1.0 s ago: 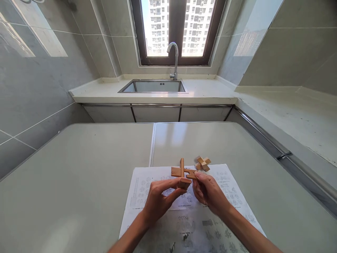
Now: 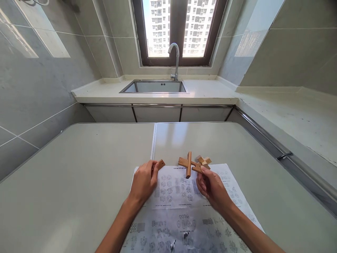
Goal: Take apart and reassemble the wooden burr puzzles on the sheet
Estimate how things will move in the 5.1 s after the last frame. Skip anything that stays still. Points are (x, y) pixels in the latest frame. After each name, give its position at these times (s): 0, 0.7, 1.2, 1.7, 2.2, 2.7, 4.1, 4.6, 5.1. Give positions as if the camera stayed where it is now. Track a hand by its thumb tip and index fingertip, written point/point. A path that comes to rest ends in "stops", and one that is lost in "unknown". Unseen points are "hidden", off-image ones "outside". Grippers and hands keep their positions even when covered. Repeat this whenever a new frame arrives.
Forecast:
flat wooden slat with side notch: (159, 166) (154, 167) (153, 167) (145, 174) stops
flat wooden slat with closed slot: (189, 165) (187, 168) (186, 171) (182, 177) (178, 181) (179, 182) (176, 187) (175, 189) (174, 191)
flat wooden slat with side notch: (192, 165) (189, 169) (188, 171) (185, 177) (186, 179) (187, 180) (187, 187) (185, 187) (184, 192)
left hand: (158, 164)/(160, 167) (154, 164)/(152, 172) (152, 164)/(151, 170) (183, 203)/(174, 162) (182, 201)/(173, 161) (183, 201)/(174, 165) (177, 202)/(182, 174) (174, 204)/(186, 178) (179, 211)/(187, 178)
right hand: (201, 166)/(203, 184) (199, 168)/(202, 186) (198, 170)/(203, 190) (194, 174)/(201, 194) (195, 175)/(206, 196) (197, 174)/(209, 196) (190, 175)/(192, 185) (189, 176)/(187, 178) (186, 178)/(184, 180)

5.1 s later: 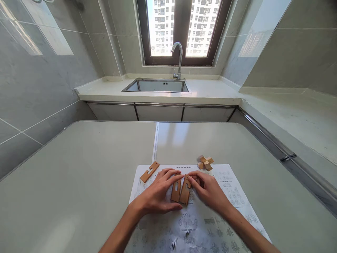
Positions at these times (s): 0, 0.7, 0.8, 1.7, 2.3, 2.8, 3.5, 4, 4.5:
flat wooden slat with closed slot: (176, 190) (173, 183) (171, 181) (151, 171) stops
flat wooden slat with side notch: (185, 190) (177, 179) (175, 178) (164, 176) (157, 175) stops
chunky notched wooden block: (206, 162) (206, 162) (206, 162) (206, 162) (206, 162) (206, 163) (200, 164) (189, 173) (187, 173)
wooden block with narrow neck: (204, 162) (204, 162) (204, 162) (204, 162) (204, 162) (203, 161) (198, 161) (184, 173) (183, 172)
chunky C-shaped wooden block: (205, 164) (205, 164) (205, 164) (205, 164) (205, 164) (203, 165) (198, 167) (183, 179) (183, 179)
left hand: (180, 210)/(189, 177) (172, 189)/(184, 175) (169, 186)/(181, 173) (167, 183)/(180, 178) (180, 200)/(181, 208) (181, 198)/(181, 208) (178, 190)/(185, 197) (186, 177)/(187, 173) (187, 185)/(179, 167)
right hand: (188, 177)/(186, 179) (189, 181)/(185, 177) (189, 181)/(185, 177) (191, 181)/(186, 178) (192, 174)/(190, 177) (203, 165)/(204, 164) (203, 163)/(200, 166) (192, 182)/(192, 186) (190, 181)/(187, 187)

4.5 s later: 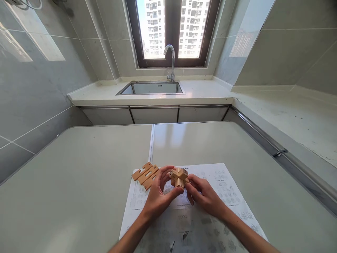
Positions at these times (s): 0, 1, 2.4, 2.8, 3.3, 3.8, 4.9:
chunky notched wooden block: (182, 176) (185, 180) (184, 178) (184, 175) (186, 178) (189, 187) (186, 188)
wooden block with narrow neck: (178, 175) (178, 178) (176, 174) (174, 172) (170, 169) (177, 174) (189, 170)
chunky C-shaped wooden block: (178, 181) (181, 186) (178, 183) (177, 179) (171, 174) (177, 179) (178, 181)
left hand: (183, 187)/(175, 169) (187, 194)/(176, 172) (184, 187)/(171, 170) (180, 184)/(169, 169) (173, 176)/(163, 165) (181, 185)/(171, 169) (182, 191)/(174, 170)
right hand: (185, 183)/(183, 190) (185, 184)/(181, 182) (183, 190)/(176, 176) (183, 180)/(178, 177) (185, 178)/(183, 172) (185, 189)/(181, 178) (191, 174)/(193, 182)

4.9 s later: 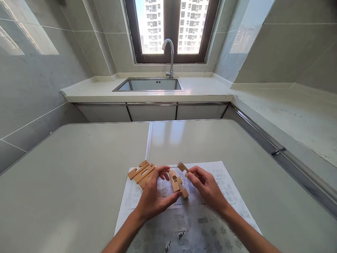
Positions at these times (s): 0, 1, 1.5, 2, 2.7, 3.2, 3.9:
chunky notched wooden block: (183, 188) (180, 189) (168, 193) (159, 190) (154, 189) stops
wooden block with narrow neck: (185, 169) (182, 181) (173, 190) (164, 185) stops
chunky C-shaped wooden block: (174, 181) (175, 191) (164, 197) (157, 194) (147, 191) stops
left hand: (178, 192)/(170, 170) (183, 200)/(179, 180) (175, 199)/(178, 180) (159, 198)/(173, 181) (189, 226)/(189, 234) (189, 222)/(186, 232) (186, 221)/(185, 231)
right hand: (187, 174)/(189, 181) (183, 184)/(188, 192) (180, 188)/(175, 191) (178, 188)/(175, 189) (180, 188)/(176, 191) stops

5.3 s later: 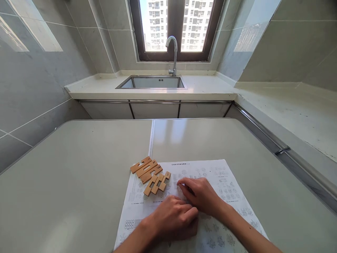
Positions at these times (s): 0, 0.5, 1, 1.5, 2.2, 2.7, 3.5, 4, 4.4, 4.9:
flat wooden slat with side notch: (141, 165) (141, 165) (141, 165) (149, 159) (147, 159) (148, 155) (197, 169) (196, 169) (195, 173) (191, 166)
flat wooden slat with closed slot: (146, 169) (146, 169) (146, 169) (153, 165) (150, 163) (151, 160) (202, 176) (208, 176) (204, 182) (201, 186)
flat wooden slat with side notch: (152, 174) (152, 174) (152, 174) (155, 171) (150, 171) (151, 169) (214, 174) (216, 169) (210, 170) (208, 171)
chunky notched wooden block: (157, 184) (157, 184) (157, 184) (157, 184) (157, 184) (157, 184) (157, 184) (158, 183) (139, 177) (139, 177)
wooden block with narrow neck: (165, 181) (165, 181) (165, 181) (165, 181) (165, 181) (165, 181) (165, 181) (164, 180) (146, 174) (146, 174)
chunky C-shaped wooden block: (150, 186) (150, 186) (150, 186) (150, 186) (150, 186) (150, 186) (150, 186) (151, 185) (133, 181) (133, 181)
left hand: (188, 216)/(188, 225) (190, 215)/(188, 226) (147, 166)/(142, 164) (155, 169)/(145, 171) (148, 171)/(143, 167) (151, 168)/(144, 164) (205, 179)/(203, 171) (195, 193)/(190, 172) (175, 172)/(174, 172) (189, 174)/(186, 187)
right hand: (183, 185)/(179, 188) (182, 184)/(179, 188) (182, 184)/(178, 187) (183, 184)/(180, 189) (184, 184)/(180, 189) (182, 182)/(179, 186) (203, 160)/(195, 166) (202, 158)/(199, 162) (196, 162)/(190, 167) (195, 165)/(183, 165)

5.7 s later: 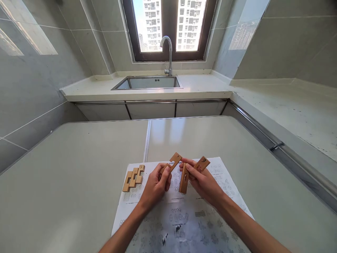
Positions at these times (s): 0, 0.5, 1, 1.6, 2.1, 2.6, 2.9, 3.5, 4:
flat wooden slat with side notch: (172, 163) (172, 165) (161, 171) (165, 165) (170, 169) (159, 166) (160, 165) (165, 168) (159, 166)
flat wooden slat with closed slot: (184, 179) (181, 176) (185, 176) (186, 176) (185, 173) (172, 162) (175, 163) (178, 166) (173, 162)
flat wooden slat with side notch: (200, 167) (201, 166) (202, 166) (203, 166) (204, 164) (188, 165) (182, 167) stops
left hand: (171, 167)/(173, 172) (169, 167)/(170, 176) (170, 167)/(170, 171) (174, 172)/(179, 176) (183, 181)/(180, 189) (171, 169)/(172, 176) (173, 173)/(173, 176) (172, 176)/(174, 179) (168, 173)/(170, 174)
right hand: (187, 164)/(182, 160) (188, 163)/(183, 160) (189, 162)/(185, 159) (190, 162)/(186, 159) (195, 157)/(188, 159) (188, 161)/(181, 164) (184, 166)/(179, 175) (182, 168)/(184, 179) (180, 172)/(186, 183)

